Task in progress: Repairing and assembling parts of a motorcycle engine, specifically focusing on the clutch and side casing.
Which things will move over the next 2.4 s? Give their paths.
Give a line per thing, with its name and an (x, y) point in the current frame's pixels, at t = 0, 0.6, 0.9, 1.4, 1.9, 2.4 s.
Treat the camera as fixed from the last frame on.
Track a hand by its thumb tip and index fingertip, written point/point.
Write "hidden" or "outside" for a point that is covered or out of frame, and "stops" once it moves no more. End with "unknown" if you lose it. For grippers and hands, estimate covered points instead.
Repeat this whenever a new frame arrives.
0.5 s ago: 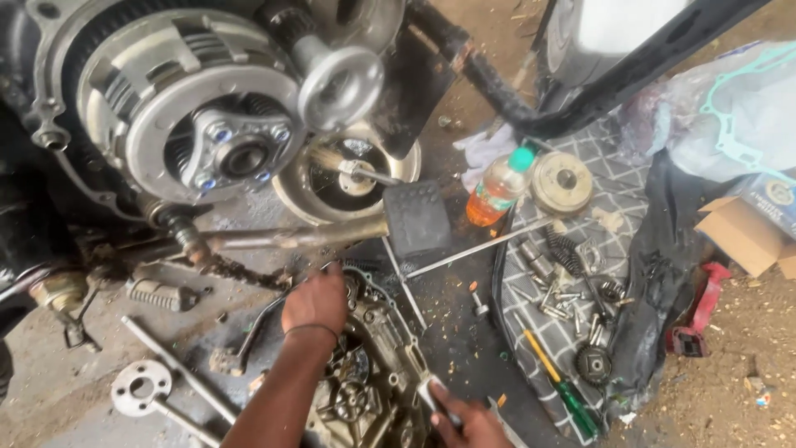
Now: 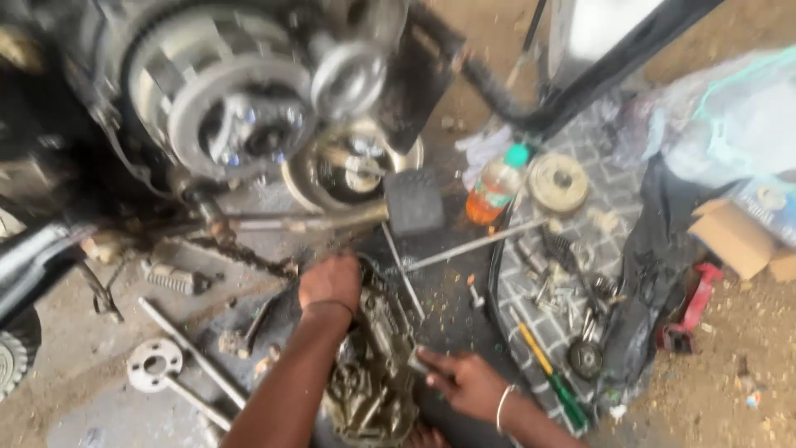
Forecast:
small metal scraper blade: (425, 366) (430, 381) (424, 366) (421, 367) (423, 355) (413, 336)
right hand: (429, 383)/(418, 351) (431, 396)/(433, 367) (423, 373)/(422, 343) (420, 375)/(420, 345) (421, 374)/(420, 347) (415, 353)/(414, 326)

